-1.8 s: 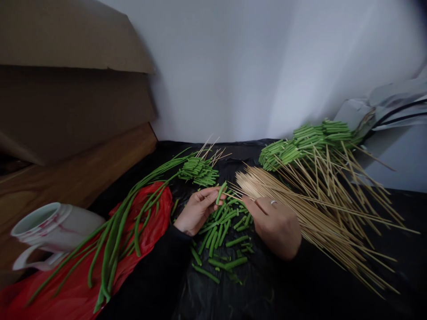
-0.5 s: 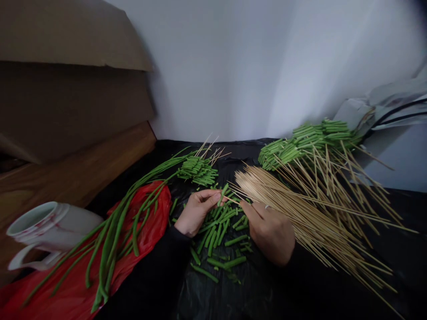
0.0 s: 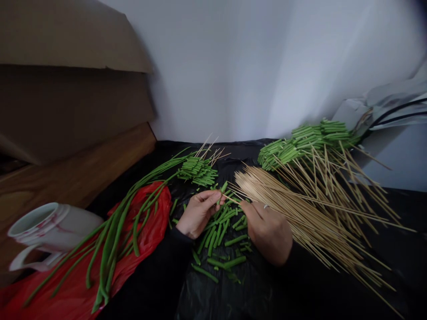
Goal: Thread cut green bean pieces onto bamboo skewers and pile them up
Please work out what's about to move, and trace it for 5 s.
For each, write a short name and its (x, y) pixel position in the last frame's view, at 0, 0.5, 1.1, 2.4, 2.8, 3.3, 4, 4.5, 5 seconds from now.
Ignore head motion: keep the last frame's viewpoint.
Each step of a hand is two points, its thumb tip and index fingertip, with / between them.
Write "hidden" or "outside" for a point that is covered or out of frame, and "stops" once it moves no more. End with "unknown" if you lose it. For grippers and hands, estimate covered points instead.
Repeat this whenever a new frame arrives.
bamboo skewer: (238, 204) (237, 203) (232, 202) (245, 193) (244, 193) (245, 192) (238, 199) stops
cut green bean piece: (222, 193) (224, 193) (230, 198) (248, 193) (248, 193) (250, 191) (241, 201) stops
cut green bean piece: hidden hidden hidden hidden hidden (223, 203) (209, 187) stops
left hand: (224, 195)/(224, 196) (225, 195)/(226, 198) (231, 200)/(230, 203) (237, 219)/(231, 219) (237, 225)/(235, 224) (225, 206)/(225, 204) (210, 190)/(212, 181) (212, 190)/(213, 184) (211, 187)/(210, 186)
right hand: (250, 211)/(241, 204) (247, 211)/(240, 203) (237, 209)/(235, 207) (259, 200)/(253, 198) (258, 201)/(252, 198) (260, 199)/(253, 197) (251, 208)/(244, 203) stops

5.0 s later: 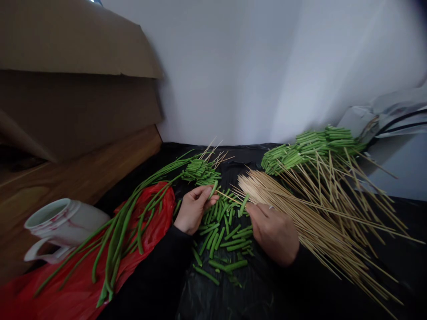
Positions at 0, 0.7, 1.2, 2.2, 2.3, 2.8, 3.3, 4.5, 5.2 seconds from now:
cut green bean piece: (213, 189) (214, 191) (213, 188) (216, 189) (217, 189) (220, 191) (232, 201) (244, 201) (244, 200)
left hand: (215, 189)/(214, 188) (216, 191)/(215, 187) (213, 192)/(213, 187) (215, 192)/(215, 191) (216, 192)/(216, 192) (221, 194)/(220, 195) (235, 204)/(232, 205) (225, 217)/(221, 210) (219, 196)/(217, 194)
right hand: (254, 213)/(247, 208) (254, 212)/(247, 207) (254, 212)/(247, 207) (252, 214)/(245, 212) (253, 214)/(246, 213) (252, 216)/(245, 217) (248, 216)/(241, 213) (257, 211)/(250, 208) (257, 210)/(248, 206)

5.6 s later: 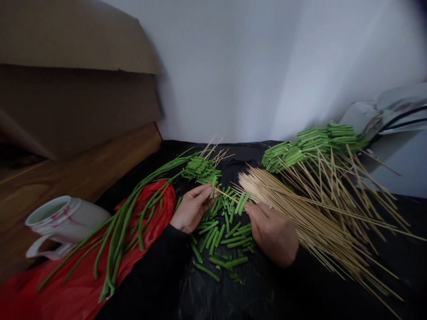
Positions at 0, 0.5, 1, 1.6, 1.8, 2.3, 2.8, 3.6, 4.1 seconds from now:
cut green bean piece: (213, 187) (214, 187) (217, 189) (219, 189) (220, 189) (233, 201) (240, 198) (238, 199) (235, 203)
left hand: (214, 189)/(214, 185) (214, 190)/(214, 186) (217, 191)/(217, 188) (219, 192)/(219, 192) (222, 193)/(222, 193) (235, 204)/(234, 204) (220, 201)/(215, 204) (215, 191)/(213, 191) (212, 190)/(213, 188)

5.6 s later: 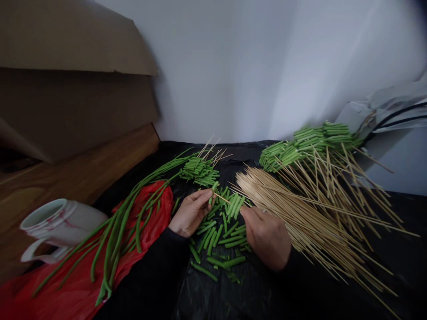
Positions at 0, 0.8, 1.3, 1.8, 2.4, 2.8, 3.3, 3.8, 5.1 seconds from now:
cut green bean piece: (213, 192) (227, 201) (233, 198) (231, 199) (232, 199) (230, 201) (229, 203) stops
left hand: (215, 193)/(214, 193) (230, 204)/(228, 205) (216, 201)/(214, 202) (213, 207)/(213, 207) (211, 194)/(211, 193) (210, 192)/(211, 187) (210, 191)/(211, 188) (212, 193)/(213, 191) (216, 197)/(215, 196)
right hand: (249, 216)/(242, 217) (245, 217)/(239, 217) (253, 210)/(245, 207) (251, 211)/(243, 207) (250, 211)/(243, 208) (248, 213)/(242, 212) (247, 214)/(242, 215) stops

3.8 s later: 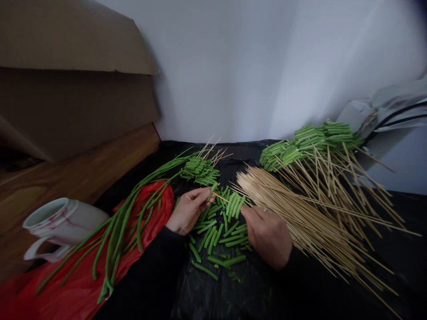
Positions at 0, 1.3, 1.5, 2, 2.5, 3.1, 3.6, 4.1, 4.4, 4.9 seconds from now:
bamboo skewer: (229, 202) (228, 203) (228, 203) (227, 204) (240, 185) (237, 187) (236, 188) (229, 197) stops
cut green bean piece: (239, 208) (238, 209) (238, 209) (237, 210) (252, 192) (248, 196) (248, 196) (240, 203) stops
cut green bean piece: (236, 206) (234, 207) (235, 208) (234, 208) (248, 190) (245, 194) (244, 194) (237, 202) stops
cut green bean piece: (233, 204) (232, 206) (232, 206) (231, 206) (245, 188) (242, 192) (242, 192) (234, 201) stops
cut green bean piece: (230, 204) (229, 205) (229, 205) (228, 204) (242, 186) (240, 190) (238, 191) (232, 200) stops
cut green bean piece: (213, 190) (217, 191) (217, 191) (226, 200) (240, 184) (237, 188) (236, 189) (228, 198) stops
cut green bean piece: hidden hidden hidden hidden hidden hidden (224, 201) (212, 190) stops
left hand: (213, 192)/(214, 190) (217, 196)/(216, 195) (218, 197)/(218, 196) (226, 204)/(223, 203) (236, 221)/(231, 222) (233, 237)/(232, 229) (223, 206)/(222, 203) (214, 194)/(214, 188) stops
right hand: (249, 215)/(242, 216) (248, 217)/(240, 215) (247, 217)/(240, 217) (247, 217)/(238, 216) (261, 201)/(253, 198) (257, 203)/(250, 200) (257, 204)/(249, 201) (252, 213)/(243, 211) (250, 213)/(243, 214) (250, 213)/(244, 215)

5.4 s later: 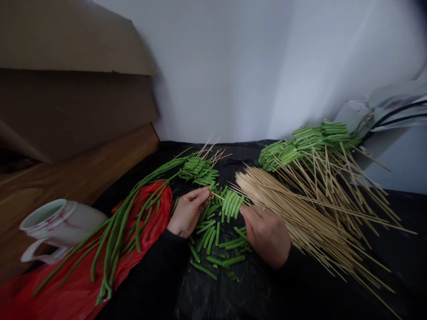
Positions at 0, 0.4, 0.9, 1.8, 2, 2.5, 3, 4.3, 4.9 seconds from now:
bamboo skewer: (226, 200) (225, 200) (226, 200) (236, 184) (237, 185) (232, 187) (226, 198) stops
cut green bean piece: (238, 207) (237, 207) (238, 208) (249, 193) (250, 192) (245, 196) (239, 205) (238, 208) (237, 208)
cut green bean piece: (234, 205) (233, 206) (234, 206) (246, 191) (246, 190) (242, 195) (235, 204) stops
cut green bean piece: (232, 204) (231, 205) (232, 205) (243, 189) (244, 189) (239, 193) (233, 203) stops
cut green bean piece: (229, 203) (228, 203) (228, 203) (240, 187) (241, 188) (236, 191) (230, 201) (229, 203) (228, 204)
cut green bean piece: (225, 201) (225, 201) (226, 201) (238, 186) (238, 186) (233, 189) (227, 199) (226, 201) (225, 202)
cut green bean piece: (211, 189) (213, 190) (213, 190) (235, 184) (236, 184) (230, 187) (224, 197) stops
left hand: (211, 192)/(210, 188) (213, 194)/(211, 189) (213, 194)/(213, 193) (242, 232)/(245, 227) (242, 235)/(248, 234) (213, 193)/(214, 188) (211, 192)/(211, 188) stops
right hand: (247, 215)/(242, 217) (247, 215)/(240, 216) (248, 216)/(239, 213) (259, 200)/(252, 201) (258, 201)/(252, 201) (254, 205)/(247, 203) (249, 212)/(242, 213) (248, 214)/(242, 216) (246, 215)/(239, 212)

